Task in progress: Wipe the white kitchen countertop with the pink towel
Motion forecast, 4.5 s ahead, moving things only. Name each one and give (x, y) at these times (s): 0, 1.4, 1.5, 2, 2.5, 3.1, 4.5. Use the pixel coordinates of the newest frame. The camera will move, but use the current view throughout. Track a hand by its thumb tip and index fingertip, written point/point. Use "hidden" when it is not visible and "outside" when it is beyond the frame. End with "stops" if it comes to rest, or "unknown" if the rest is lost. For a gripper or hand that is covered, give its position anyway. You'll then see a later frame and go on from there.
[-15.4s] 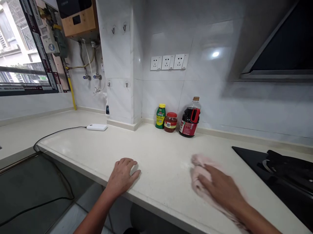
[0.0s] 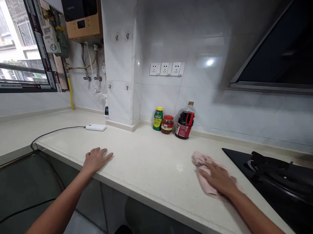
pink towel: (208, 174) (283, 224) (267, 225) (241, 188) (225, 167) (153, 150) (184, 174)
left hand: (111, 154)/(107, 151) (111, 153)/(107, 149) (110, 153)/(106, 149) (161, 183)/(163, 173) (158, 185)/(160, 172) (159, 186)/(157, 164) (164, 187)/(157, 166)
right hand: (202, 165)/(205, 162) (279, 217)/(273, 208) (268, 222)/(266, 214) unknown

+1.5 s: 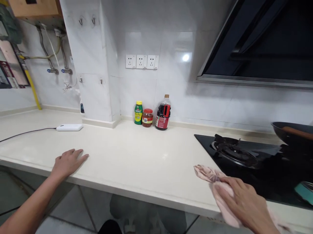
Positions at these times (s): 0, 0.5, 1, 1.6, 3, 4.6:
pink towel: (221, 192) (205, 167) (195, 151) (134, 146) (162, 164) (143, 170)
left hand: (86, 155)/(82, 152) (138, 176)/(140, 166) (136, 179)/(138, 166) (137, 179)/(135, 159) (140, 179)/(135, 160) (141, 179)/(137, 161)

